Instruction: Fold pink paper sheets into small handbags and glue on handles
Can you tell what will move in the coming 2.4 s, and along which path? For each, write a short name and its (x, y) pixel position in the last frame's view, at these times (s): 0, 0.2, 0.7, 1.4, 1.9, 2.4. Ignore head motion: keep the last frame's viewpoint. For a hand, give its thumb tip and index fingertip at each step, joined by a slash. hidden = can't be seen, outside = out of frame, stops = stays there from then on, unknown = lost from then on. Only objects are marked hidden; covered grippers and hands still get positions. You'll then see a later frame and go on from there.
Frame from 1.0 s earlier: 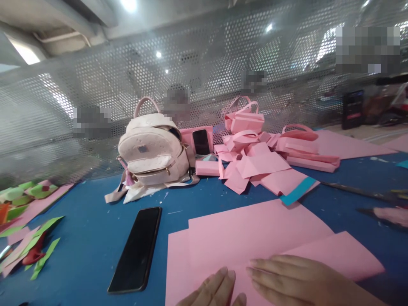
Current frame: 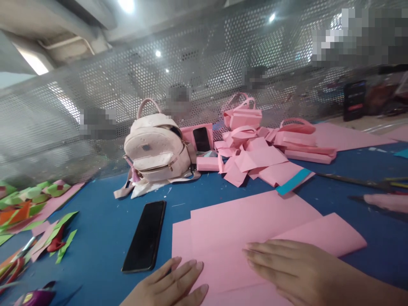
folded pink paper sheet: (255, 262) (255, 263) (264, 262) (275, 259) (271, 259) (276, 265)
left hand: outside/(208, 287) (189, 303)/(207, 288) (250, 292)/(252, 278) outside/(297, 268) outside/(328, 266) (350, 272)/(334, 265)
right hand: (281, 274)/(246, 267) (275, 277)/(245, 266) (289, 295)/(249, 272) (280, 221)/(256, 232) (314, 195)/(282, 204) (321, 191)/(289, 200)

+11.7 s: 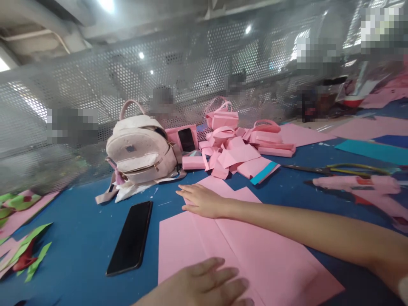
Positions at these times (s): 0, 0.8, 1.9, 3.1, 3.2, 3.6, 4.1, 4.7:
folded pink paper sheet: (226, 240) (206, 258) (216, 227) (212, 232) (211, 231) (208, 227) (208, 249) (215, 266)
right hand: (181, 209)/(175, 195) (198, 207)/(196, 199) (220, 259)/(203, 234) (254, 246)/(246, 205) (251, 244)/(242, 208) (246, 210)/(226, 203) (253, 277)/(224, 268) (261, 284)/(259, 289)

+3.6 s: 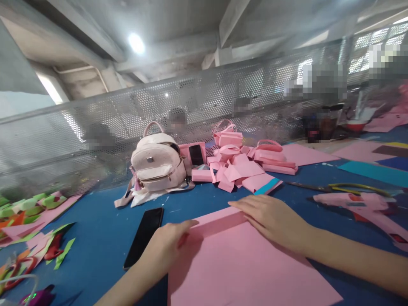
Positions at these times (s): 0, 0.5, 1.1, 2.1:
folded pink paper sheet: (214, 231) (214, 248) (220, 264) (221, 261)
left hand: (182, 239)/(197, 225) (188, 234)/(200, 225) (188, 258)/(203, 238) outside/(254, 286)
right hand: (248, 218)/(230, 211) (252, 272)/(227, 264) (260, 281)/(258, 285) (234, 244)/(243, 253)

